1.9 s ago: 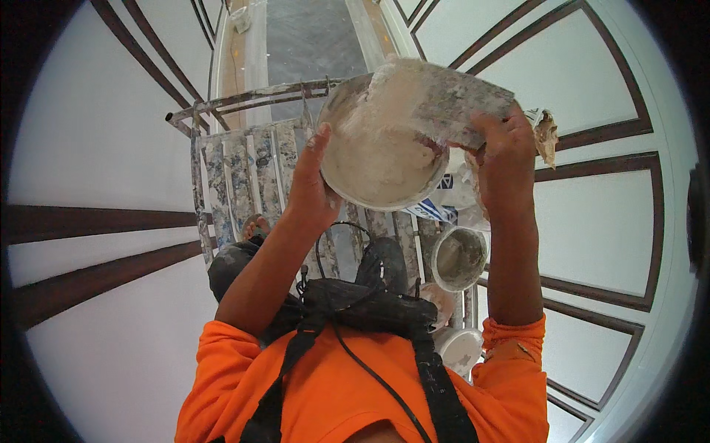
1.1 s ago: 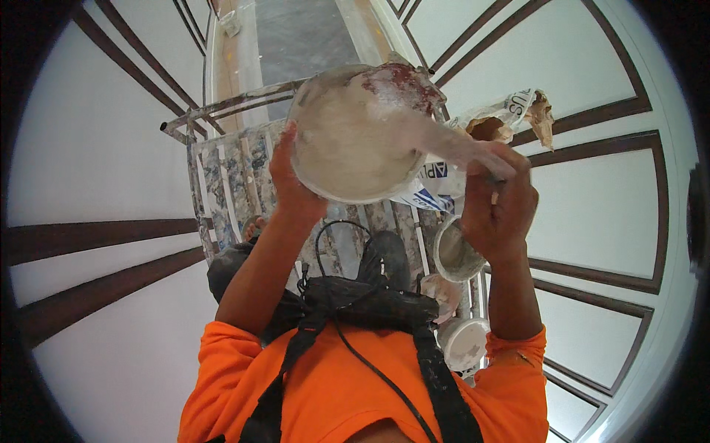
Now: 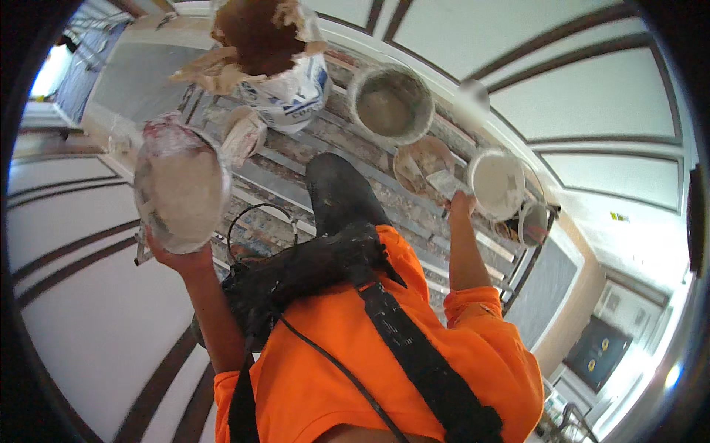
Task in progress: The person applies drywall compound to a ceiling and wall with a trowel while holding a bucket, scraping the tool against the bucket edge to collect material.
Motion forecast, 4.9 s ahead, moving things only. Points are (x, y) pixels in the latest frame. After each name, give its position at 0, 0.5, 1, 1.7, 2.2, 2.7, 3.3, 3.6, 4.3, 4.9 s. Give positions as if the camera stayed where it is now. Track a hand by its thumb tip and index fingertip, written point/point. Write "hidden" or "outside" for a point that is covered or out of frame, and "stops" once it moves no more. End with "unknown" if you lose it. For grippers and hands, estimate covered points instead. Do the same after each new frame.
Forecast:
round bowl of drywall compound: (182, 188) (194, 221) (195, 227) (184, 249) (146, 248) (139, 233) (133, 253) (146, 250) (151, 247) (144, 237)
red plastic scraper card: (166, 136) (179, 169) (142, 202) (158, 191) (120, 190) (87, 240) (99, 218) (115, 216) (137, 199) (92, 224)
rectangular metal trowel: (442, 183) (416, 184) stops
left hand: (145, 231)/(152, 199) (164, 269)/(169, 233) (164, 269)/(171, 220) (139, 274)/(157, 235) (122, 288)/(130, 243) (137, 289)/(125, 236) (114, 292)/(115, 253) (121, 287)/(125, 249) (130, 285)/(133, 247) (128, 285)/(128, 237)
right hand: (457, 192)/(466, 187) (440, 134)/(447, 126) (143, 200)/(139, 180) (159, 193)/(153, 167) (129, 197)/(125, 171) (101, 240)/(79, 230) (113, 207)/(90, 195) (123, 211)/(105, 193) (153, 200)/(140, 179) (114, 222)/(94, 212)

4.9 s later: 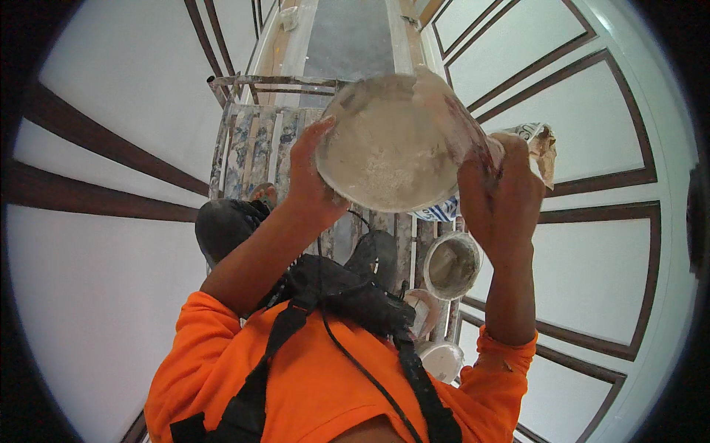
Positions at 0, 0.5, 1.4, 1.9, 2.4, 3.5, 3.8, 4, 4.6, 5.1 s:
round bowl of drywall compound: (388, 144) (370, 160) (351, 147) outside hidden hidden hidden hidden hidden hidden
red plastic scraper card: (457, 124) (426, 160) (459, 136) outside hidden hidden hidden hidden hidden hidden
left hand: (328, 119)/(365, 114) (327, 122)/(346, 126) (257, 109)/(305, 100) outside unknown
right hand: (471, 160)/(483, 145) (438, 192)/(445, 178) (471, 190)/(467, 175) outside unknown

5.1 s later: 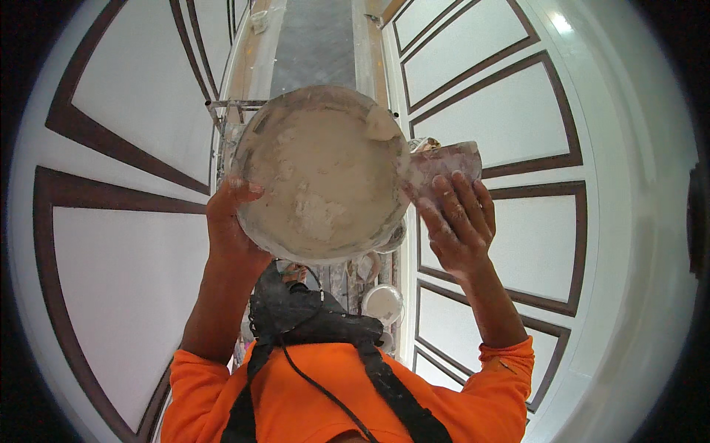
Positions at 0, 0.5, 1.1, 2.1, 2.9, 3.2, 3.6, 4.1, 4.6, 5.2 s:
round bowl of drywall compound: (322, 174) (349, 193) (344, 190) (248, 54) (179, 15) (162, 33) (136, 32) hidden hidden hidden
red plastic scraper card: (442, 169) (475, 172) (436, 193) (300, 29) outside (198, 10) outside hidden hidden hidden
left hand: (254, 186)/(277, 139) (282, 191)/(306, 163) (304, 184)/(312, 172) (205, 52)/(232, 51) (144, 21)/(163, 19) (123, 43)/(146, 35) (101, 53)/(120, 41) unknown
right hand: (425, 215)/(421, 203) (506, 191)/(502, 175) (453, 217)/(433, 219) (314, 13)/(301, 19) outside (198, 3)/(182, 18) outside/(149, 2) unknown

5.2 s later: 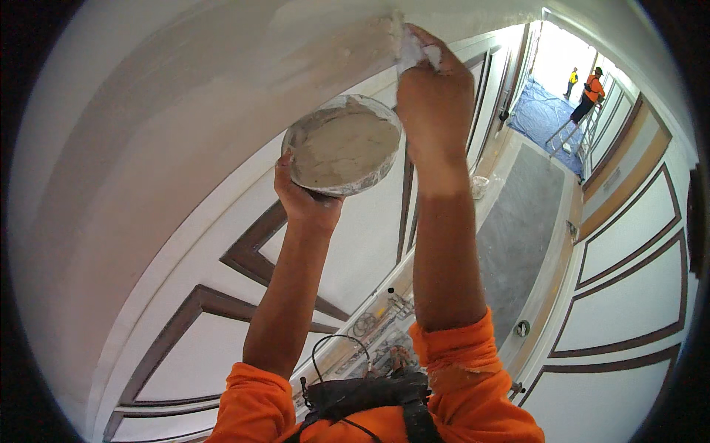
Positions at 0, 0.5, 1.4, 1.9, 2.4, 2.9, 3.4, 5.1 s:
round bowl of drywall compound: (342, 146) (304, 164) (328, 160) (311, 158) (370, 139) (405, 128) (337, 153) (325, 189)
red plastic scraper card: (413, 49) (298, 134) (374, 74) (358, 85) (314, 97) (388, 93) (383, 97) (313, 162)
left hand: (285, 151)/(311, 127) (269, 176)/(296, 143) (284, 171)/(308, 144) (297, 169)/(318, 141) (310, 164)/(336, 135) (332, 158)/(348, 136) (322, 163)/(340, 140) (283, 206)/(288, 185)
right hand: (421, 71)/(412, 32) (332, 176)/(297, 115) (375, 111)/(368, 56) (338, 130)/(339, 84) (334, 146)/(321, 84) (381, 134)/(390, 90) (351, 153)/(348, 103) (307, 206)/(313, 147)

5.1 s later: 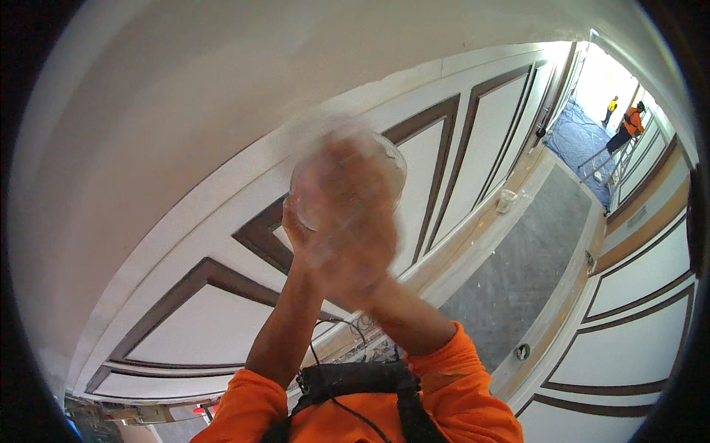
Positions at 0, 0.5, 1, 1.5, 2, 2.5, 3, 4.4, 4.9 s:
round bowl of drywall compound: (349, 179) (385, 151) (391, 151) (387, 161) (360, 176) (272, 215) (341, 199) (359, 167) (319, 189)
red plastic scraper card: (335, 150) (489, 80) (473, 100) (496, 84) (427, 148) (326, 159) (255, 181) (462, 86) (400, 172)
left hand: (302, 191)/(311, 169) (344, 154)/(365, 134) (357, 164)/(355, 137) (346, 166)/(363, 149) (313, 188)/(340, 162) (244, 234)/(263, 208) (272, 221)/(295, 195) (308, 181)/(328, 159) (281, 207)/(303, 181)
right hand: (322, 197)/(337, 133) (451, 98)/(473, 54) (446, 124)/(474, 82) (484, 103)/(502, 68) (402, 162)/(419, 123) (310, 185)/(320, 164) (282, 212)/(265, 180) (428, 117)/(443, 101) (372, 160)/(398, 124)

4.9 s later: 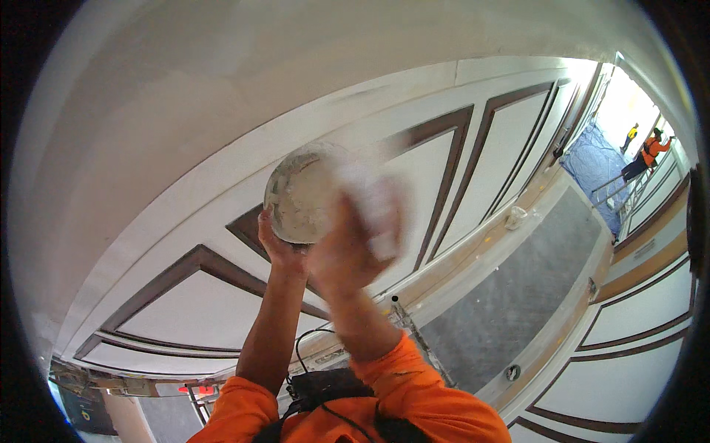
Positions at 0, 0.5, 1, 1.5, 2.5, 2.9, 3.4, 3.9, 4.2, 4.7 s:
round bowl of drywall compound: (307, 194) (356, 185) (371, 179) (346, 190) (372, 177) (401, 172) (350, 192) (277, 213) (261, 228) (311, 241)
red plastic scraper card: (366, 190) (430, 143) (249, 171) (466, 122) (474, 104) (315, 119) (222, 165) (276, 109) (249, 114) (194, 145)
left hand: (267, 208)/(294, 184) (314, 193)/(339, 170) (310, 189)/(335, 168) (302, 194)/(327, 175) (337, 179)/(359, 158) (357, 175)/(367, 162) (299, 194)/(324, 173) (256, 220)/(287, 198) (248, 228)/(280, 206) (239, 238)/(269, 216)
right hand: (340, 175)/(368, 139) (400, 150)/(427, 108) (250, 223)/(231, 170) (409, 133)/(426, 92) (450, 116)/(482, 75) (290, 189)/(276, 127) (233, 184)/(216, 134) (267, 165)/(250, 106) (208, 197)/(179, 154) (199, 198)/(171, 143)

